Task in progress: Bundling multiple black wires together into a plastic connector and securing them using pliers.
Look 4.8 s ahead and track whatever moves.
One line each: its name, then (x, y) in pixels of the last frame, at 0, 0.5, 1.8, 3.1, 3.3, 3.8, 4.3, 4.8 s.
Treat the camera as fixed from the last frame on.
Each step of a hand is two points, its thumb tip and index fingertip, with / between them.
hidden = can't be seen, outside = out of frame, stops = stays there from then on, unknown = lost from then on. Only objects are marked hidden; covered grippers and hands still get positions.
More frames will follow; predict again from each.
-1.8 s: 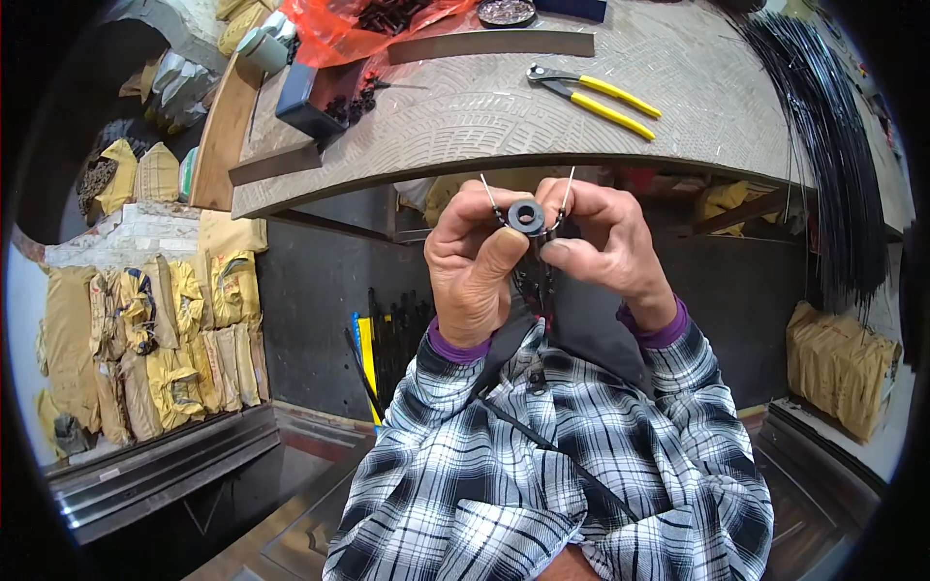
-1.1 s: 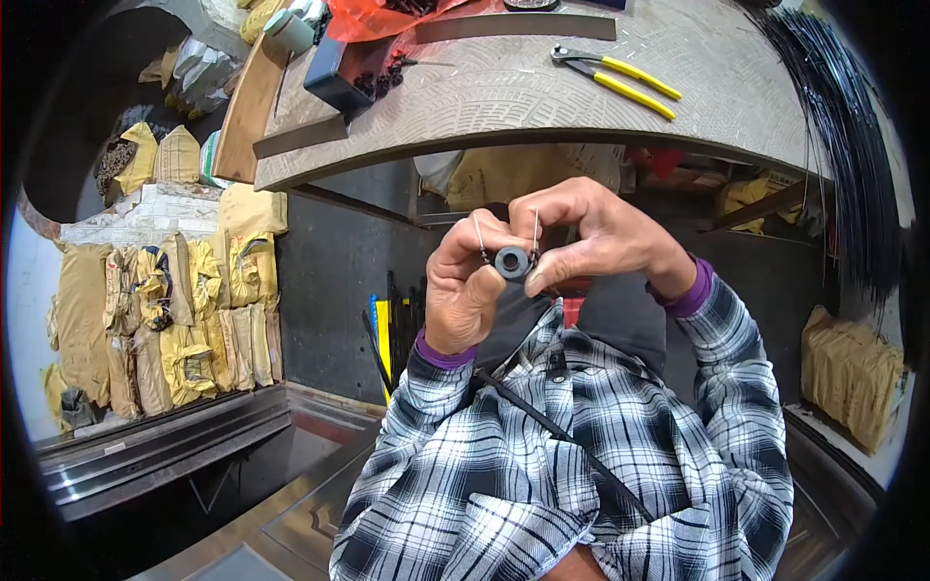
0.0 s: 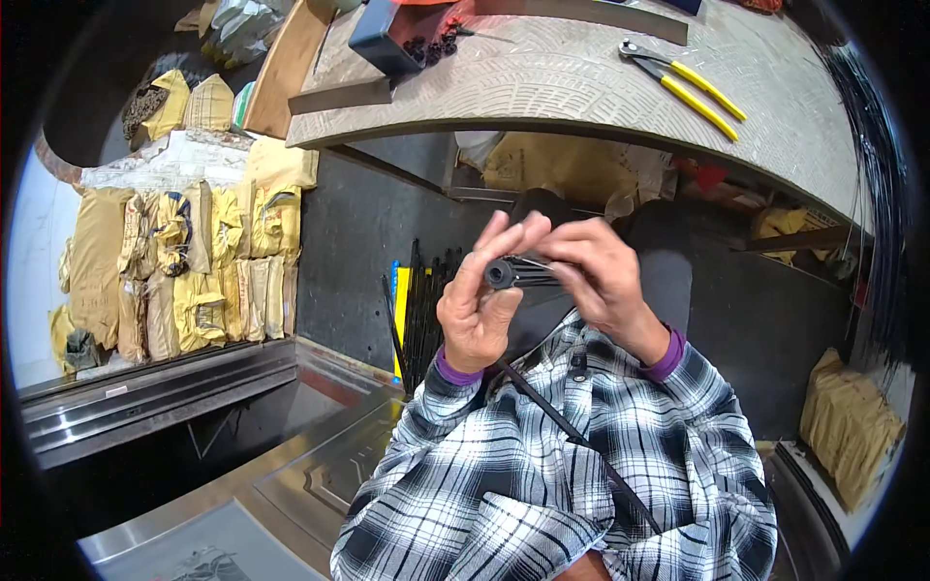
black rod bundle with round plastic connector: (501, 273) (527, 285) (523, 207) (580, 316) (573, 293) (572, 279) (547, 234) (536, 209)
yellow-handled pliers: (677, 78) (677, 78) (633, 187) (669, 339) (665, 300) (655, 281) (625, 246) (610, 246)
left hand: (520, 282)/(510, 224) (564, 312)/(553, 272) (510, 211)/(551, 202) (588, 380)/(635, 303) (596, 357)/(621, 278) (604, 333)/(611, 254) (531, 244)/(570, 211) (522, 213)/(560, 190)
right hand: (549, 276)/(548, 252) (557, 288)/(549, 271) (652, 162)/(612, 148) (698, 394)/(666, 343) (688, 338)/(683, 267) (692, 307)/(666, 261) (643, 264)/(631, 233) (615, 269)/(610, 260)

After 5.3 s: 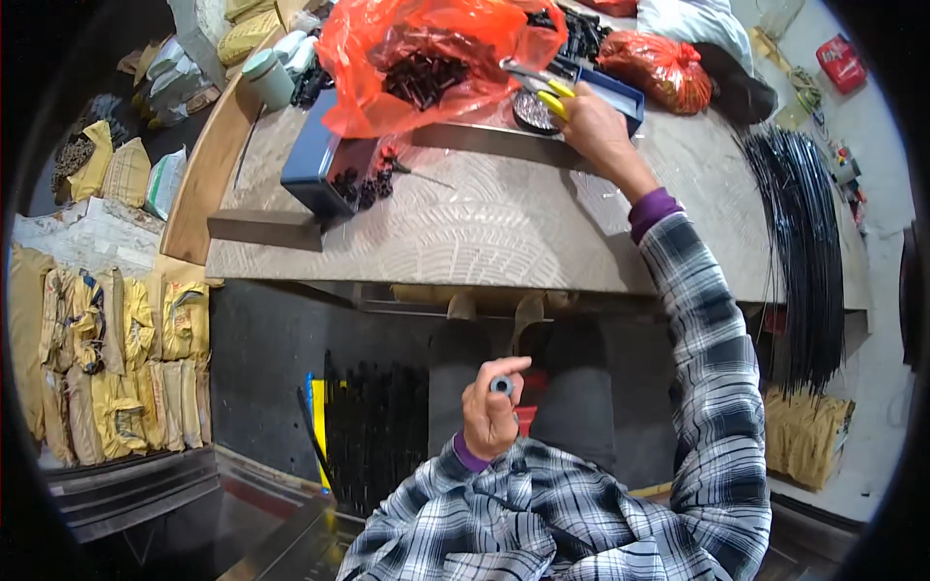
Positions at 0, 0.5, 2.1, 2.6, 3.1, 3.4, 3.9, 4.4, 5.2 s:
black rod bundle with round plastic connector: (500, 386) (481, 368) (499, 412) (504, 421) (491, 423) (490, 424) (506, 434) (192, 541) hidden
yellow-handled pliers: (549, 92) (528, 85) (593, 409) (584, 422) (583, 429) (564, 423) (599, 448) (620, 238) (664, 224)
left hand: (496, 396)/(520, 360) (473, 375)/(505, 348) (491, 431)/(520, 392) (495, 443)/(524, 400) (484, 441)/(513, 389) (479, 447)/(513, 385) (498, 454)/(530, 419) outside/(148, 526) (391, 387)/(374, 369)
right hand: (555, 118)/(565, 114) (536, 109)/(543, 98) (574, 398)/(573, 387) (617, 401)/(594, 379) (628, 389)/(601, 358) (605, 406)/(577, 394) (626, 453)/(614, 438) (643, 235)/(642, 214) (769, 262)/(791, 242)

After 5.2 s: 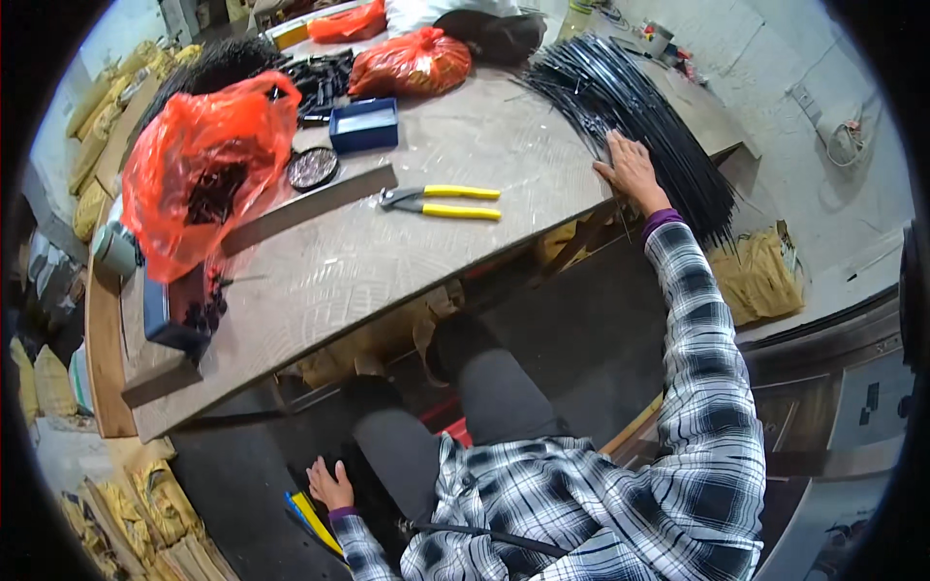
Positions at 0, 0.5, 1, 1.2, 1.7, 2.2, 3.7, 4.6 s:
bunch of thin black rods: hidden (608, 143) (639, 117) (655, 95) (649, 115) (712, 12) (401, 223) (393, 194)
left hand: (341, 465)/(319, 458) (355, 434)/(342, 431) (361, 437)/(348, 431) (359, 435)/(345, 427) (367, 439)/(357, 431) (449, 412)/(443, 401) (353, 149)/(370, 128) (329, 224)/(321, 206)
right hand: (598, 162)/(609, 130) (595, 150)/(604, 147) (622, 115)/(638, 115) (623, 94)/(633, 98) (635, 111)/(637, 114) (675, 12)/(701, 13) (431, 283)/(410, 246) (422, 238)/(401, 251)

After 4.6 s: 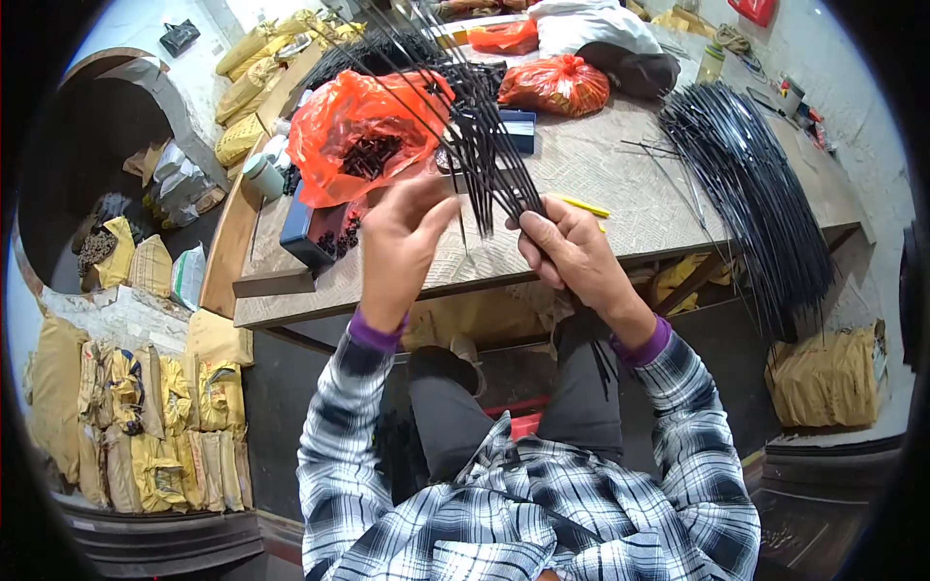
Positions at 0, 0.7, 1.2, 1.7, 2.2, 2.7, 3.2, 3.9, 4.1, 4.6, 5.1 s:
bunch of thin black rods: (509, 182) (448, 229) (460, 291) (472, 271) (468, 259) stops
left hand: (457, 191)/(456, 179) (449, 202)/(460, 185) (458, 324)/(462, 247) (484, 292)/(488, 243) (466, 277)/(483, 239) (461, 275)/(479, 234) (455, 271)/(478, 236) unknown
right hand: (522, 218)/(506, 226) (489, 313)/(479, 311) (472, 344)/(463, 344) (522, 286)/(513, 285) (512, 130)/(511, 129) (489, 165)/(484, 163) (500, 163)/(488, 160) (495, 159)/(482, 160) (491, 161)/(479, 162) (483, 159)/(476, 152) (505, 120)/(507, 118)

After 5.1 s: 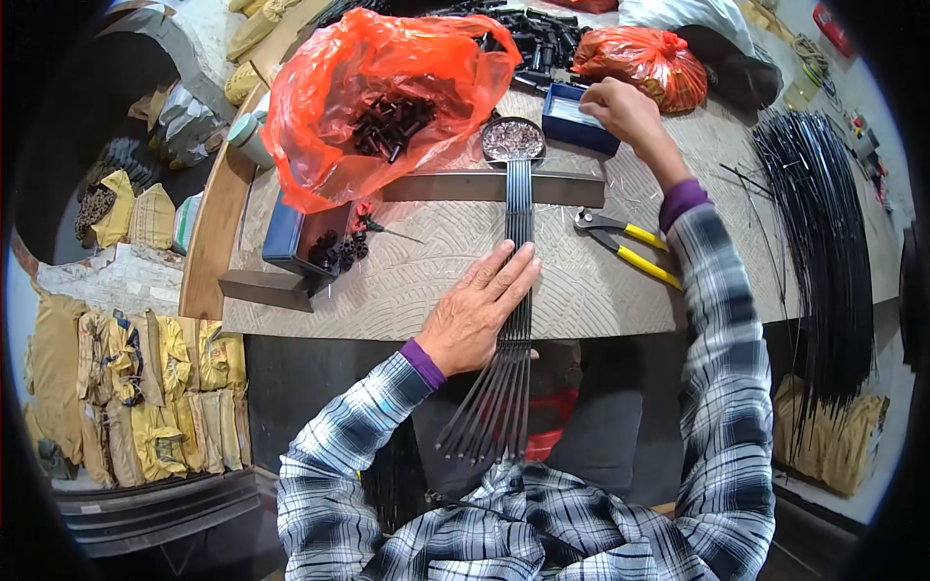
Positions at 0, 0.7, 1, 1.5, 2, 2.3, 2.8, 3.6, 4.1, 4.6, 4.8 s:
bunch of thin black rods: (516, 302) (517, 322) (515, 320) (512, 320) (515, 320) (515, 321) (515, 322) (528, 291) (525, 399) stops
short silver wire: hidden hidden hidden hidden hidden hidden hidden hidden (626, 350) (628, 358) (614, 376)
left hand: (527, 336)/(537, 263) (538, 379)/(536, 291) (537, 379)/(534, 291) (537, 379)/(533, 291) (534, 378)/(534, 290) (535, 381)/(534, 291) (537, 379)/(537, 290) (537, 340)/(540, 276) (572, 389)/(600, 313) (573, 383)/(597, 326) (570, 392)/(595, 337)
right hand: (584, 103)/(586, 99) (575, 173)/(561, 168) (574, 172)/(558, 168) (573, 173)/(556, 168) (561, 170)/(552, 167) (559, 172)/(547, 166) (553, 167)/(557, 161) (602, 101)/(605, 101) (648, 363)/(625, 373) (645, 364)/(614, 379) (654, 369)/(625, 398)

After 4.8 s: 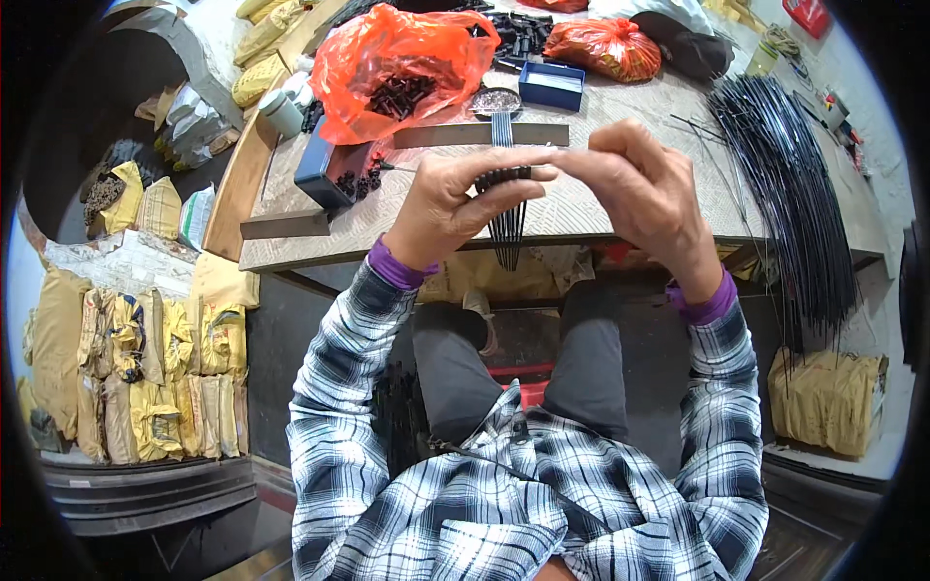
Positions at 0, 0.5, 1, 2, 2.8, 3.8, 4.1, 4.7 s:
bunch of thin black rods: (506, 203) (498, 203) (507, 212) (518, 305) (514, 360) (504, 288) (496, 284) (494, 323)
short silver wire: hidden hidden hidden (504, 252) (511, 343) (503, 268) (496, 265) (487, 265)
short silver wire: (557, 157) (543, 166) (525, 219) (511, 259) (515, 348) (504, 274) (495, 271) (489, 274)
black plastic connector: hidden hidden hidden hidden hidden hidden (543, 13) (447, 81)
left hand: (535, 193)/(545, 152) (537, 214)/(545, 164) (526, 266)/(534, 202) (515, 348)/(516, 340) (484, 380)/(539, 358) (511, 279)/(523, 289) (506, 276)/(518, 286) (485, 275)/(510, 287)
right hand: (591, 168)/(561, 152) (577, 180)/(560, 156) (541, 242)/(540, 221) (529, 405)/(522, 396) (548, 309)/(514, 276) (569, 58)/(569, 58) (534, 14)/(536, 15) (434, 99)/(423, 87)

